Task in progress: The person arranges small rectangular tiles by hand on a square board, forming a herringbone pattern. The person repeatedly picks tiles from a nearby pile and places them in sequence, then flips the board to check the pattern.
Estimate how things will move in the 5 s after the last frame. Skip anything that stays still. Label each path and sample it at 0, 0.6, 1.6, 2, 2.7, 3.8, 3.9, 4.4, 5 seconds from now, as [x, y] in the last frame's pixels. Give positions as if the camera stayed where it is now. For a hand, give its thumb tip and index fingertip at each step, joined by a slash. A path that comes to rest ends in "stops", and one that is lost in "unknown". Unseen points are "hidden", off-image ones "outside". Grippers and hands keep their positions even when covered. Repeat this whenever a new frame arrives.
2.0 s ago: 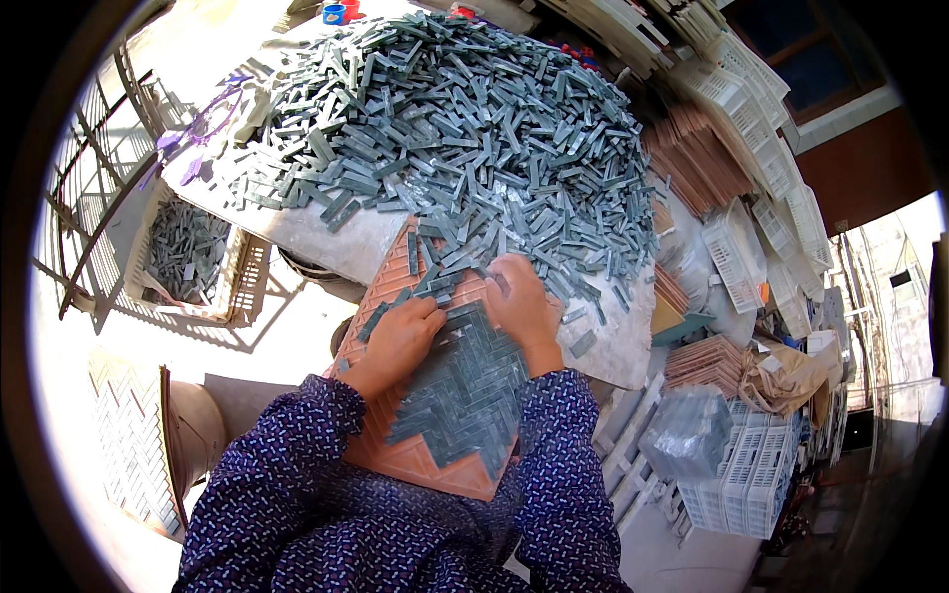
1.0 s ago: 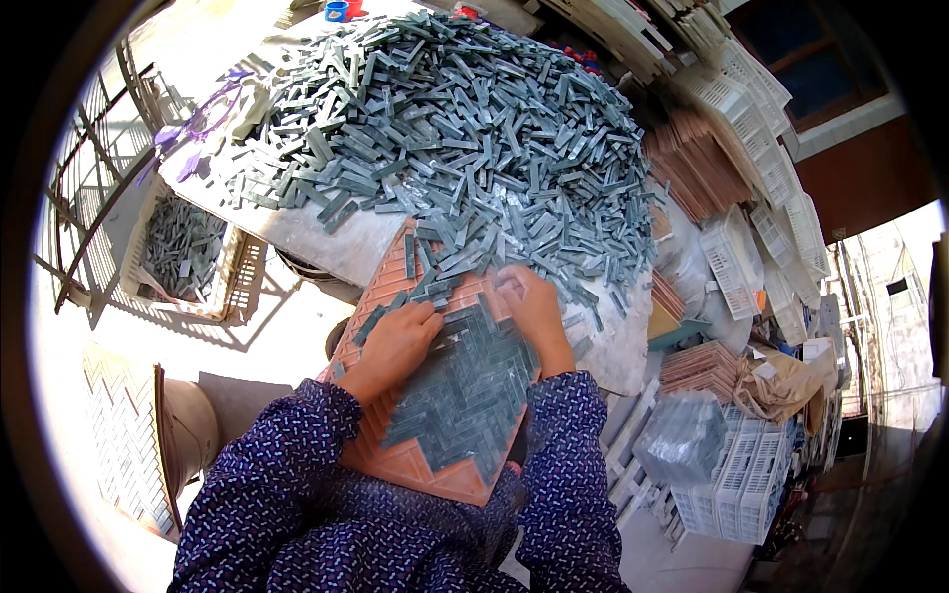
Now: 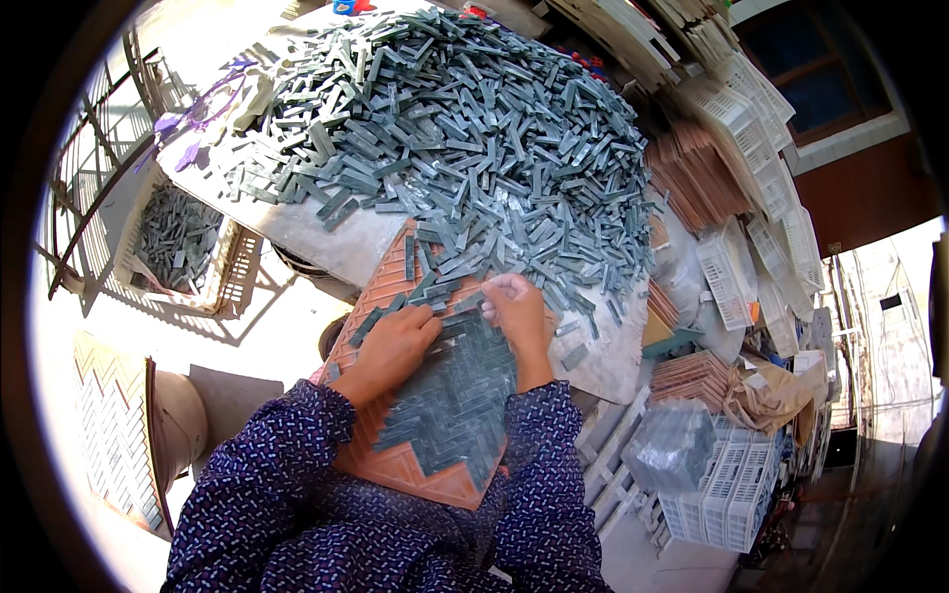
left hand: [428, 339]/[430, 331] [425, 335]/[431, 327] [305, 354]/[306, 353] [321, 356]/[324, 353] [450, 337]/[464, 291] [467, 378]/[486, 324] [470, 393]/[486, 337] [435, 478]/[458, 444] [346, 405]/[326, 376]
right hand: [485, 285]/[487, 286] [473, 303]/[484, 297] [452, 301]/[450, 297] [441, 305]/[444, 302] [514, 446]/[511, 437] [509, 450]/[508, 443] [508, 451]/[509, 444] [485, 416]/[487, 408] [365, 394]/[372, 364]

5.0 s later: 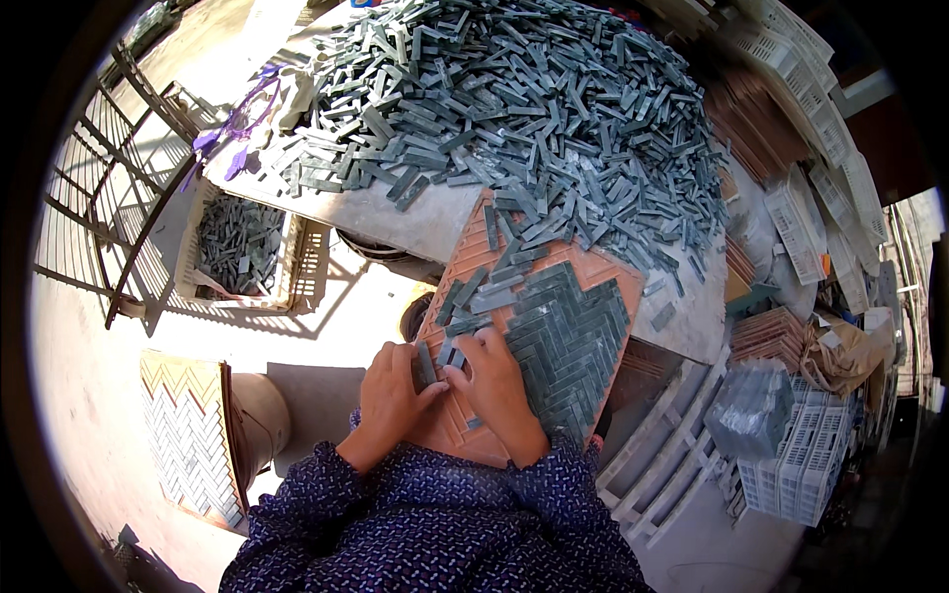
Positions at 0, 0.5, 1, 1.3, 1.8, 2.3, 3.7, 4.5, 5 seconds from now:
gray-green rectangular tile: [424, 363] [416, 379] [406, 392] [410, 389] [411, 388] [409, 389] [419, 396] hidden hidden
gray-green rectangular tile: [457, 356] [476, 370] [450, 398] [453, 403] [456, 401] [457, 410] hidden [459, 417] [459, 417]
gray-green rectangular tile: hidden [425, 370] [425, 370] [425, 370] [425, 370] [425, 370] [388, 385] [436, 389] [444, 387]
left hand: [436, 384]/[414, 356] [417, 393]/[415, 364] [417, 403]/[414, 372] [420, 400]/[417, 371] [421, 398]/[418, 369] [419, 400]/[416, 372] [381, 390]/[388, 379] [418, 392]/[427, 371] [421, 399]/[432, 381]
right hand: [456, 371]/[461, 341] [483, 385]/[485, 355] [455, 396]/[452, 372] [458, 396]/[451, 372] [462, 394]/[460, 377] [461, 403]/[459, 385] [440, 386]/[436, 382] [468, 398]/[469, 390] [460, 390]/[452, 371]

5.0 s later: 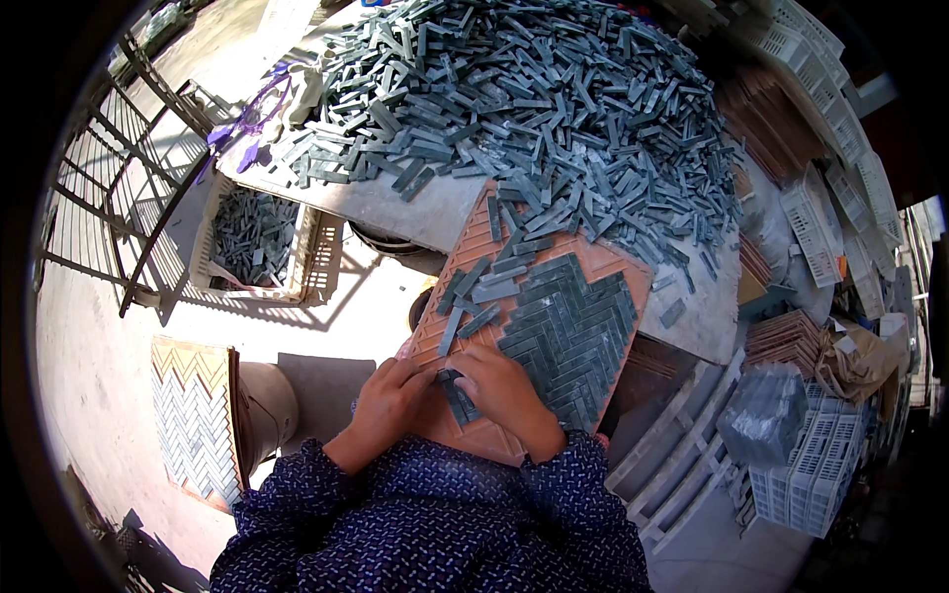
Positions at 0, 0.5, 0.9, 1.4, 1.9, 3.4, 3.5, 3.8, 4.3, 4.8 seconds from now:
gray-green rectangular tile: [449, 332] [449, 332] [443, 351] [431, 370] hidden hidden hidden hidden hidden hidden
gray-green rectangular tile: hidden hidden hidden [475, 311] [475, 311] [475, 311] [478, 312] [472, 312] [463, 352] [473, 353]
gray-green rectangular tile: [451, 292] [451, 292] [451, 292] [451, 292] [451, 292] [445, 294] [445, 295] [423, 338] [432, 355] [442, 353]
left hand: [422, 389]/[433, 372] [437, 375]/[434, 351] [426, 361]/[421, 345] [408, 369]/[411, 363] [432, 331]/[433, 325] [441, 313]/[432, 298] [440, 313]/[431, 298] [406, 352]/[403, 337] [410, 365]/[413, 351] [421, 361]/[422, 354]
right hand: [461, 382]/[453, 362] [504, 400]/[503, 381] [514, 404]/[517, 387] [511, 404]/[514, 388] [474, 333]/[468, 321] [471, 358]/[481, 340] [475, 352]/[485, 333] [475, 329]/[483, 307] [471, 350]/[467, 339] [476, 367]/[477, 338]

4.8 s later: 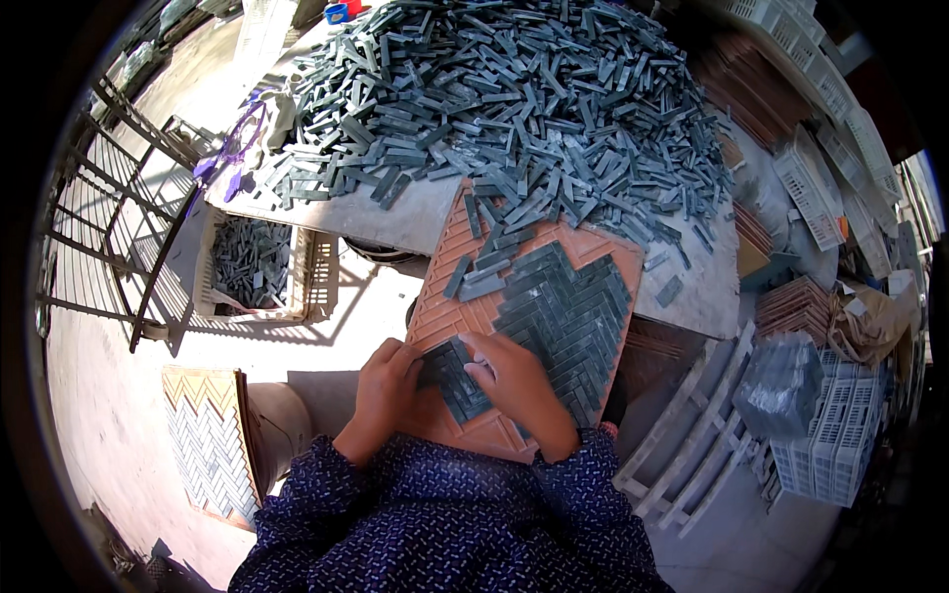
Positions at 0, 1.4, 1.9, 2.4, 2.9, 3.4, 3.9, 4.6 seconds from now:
gray-green rectangular tile: [457, 276] [436, 335] hidden hidden hidden hidden hidden hidden
gray-green rectangular tile: [482, 289] [482, 289] [493, 309] [505, 330] [517, 352] [500, 335] [476, 332] [471, 337]
left hand: [418, 364]/[417, 357] [422, 344]/[422, 334] [490, 289]/[486, 268] [510, 311]/[504, 306] [495, 361]/[503, 350] [392, 346]/[403, 339] stops
right hand: [470, 365]/[467, 337] [542, 383]/[543, 368] [559, 372]/[555, 356] [556, 357]/[565, 325] [521, 349]/[528, 311] [507, 325]/[504, 309] [485, 327]/[472, 316] [477, 342]/[461, 322]

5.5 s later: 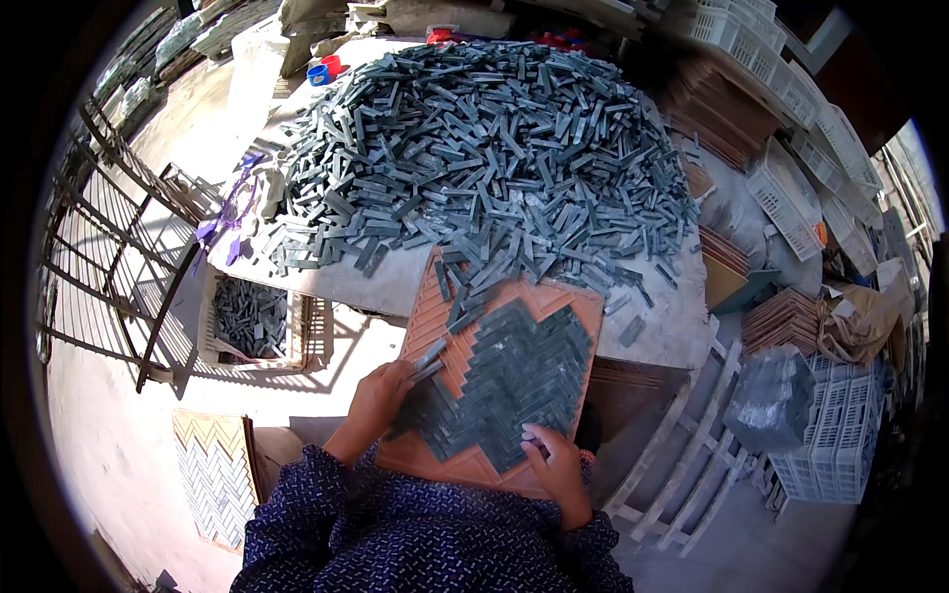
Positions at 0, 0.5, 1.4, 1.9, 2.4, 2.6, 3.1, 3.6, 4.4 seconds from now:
gray-green rectangular tile: [430, 354] [428, 356] [437, 344] [416, 353] [446, 357] [446, 365] [451, 367] hidden hidden
left hand: [409, 382]/[407, 371] [405, 385]/[406, 376] [437, 352]/[425, 343] [414, 362]/[410, 354] [418, 363]/[420, 349] [401, 374]/[406, 363] [406, 374]/[409, 366] [455, 385]/[458, 376] [454, 334]/[449, 319]
right hand: [526, 445]/[528, 425] [522, 439]/[523, 423] [474, 392]/[473, 382] [445, 384]/[452, 379] [458, 372]/[460, 360] [456, 377]/[459, 372] [455, 373]/[448, 356] [501, 409]/[504, 393] [515, 424]/[517, 412]

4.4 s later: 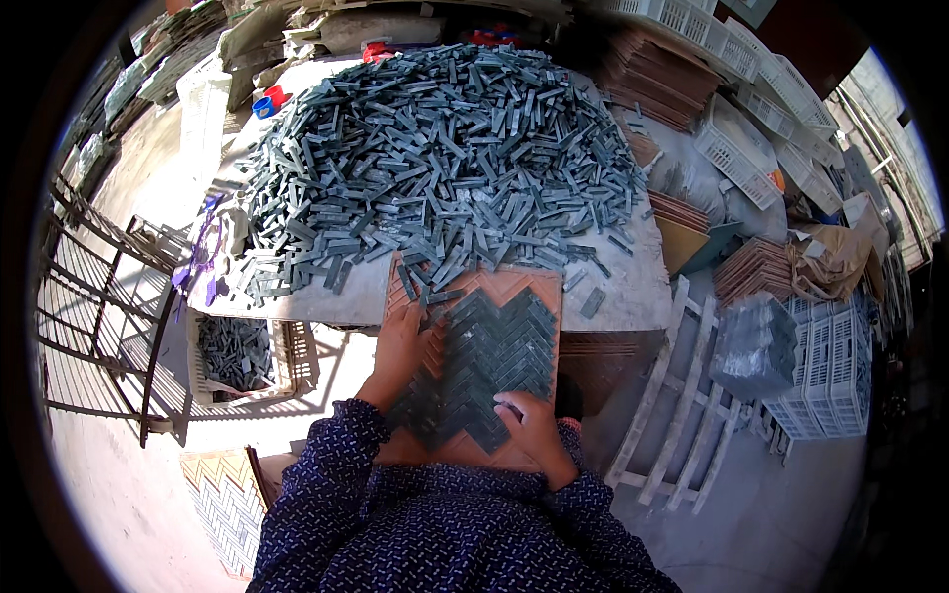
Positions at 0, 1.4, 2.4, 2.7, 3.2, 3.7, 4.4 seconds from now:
gray-green rectangular tile: [440, 298] [438, 303] [422, 355] [431, 347] [431, 361] hidden hidden
left hand: [427, 333]/[420, 319] [425, 322]/[414, 309] [416, 355]/[421, 347] [434, 352]/[438, 331] [427, 367]/[437, 350] [427, 365]/[439, 350] [431, 361]/[440, 342]

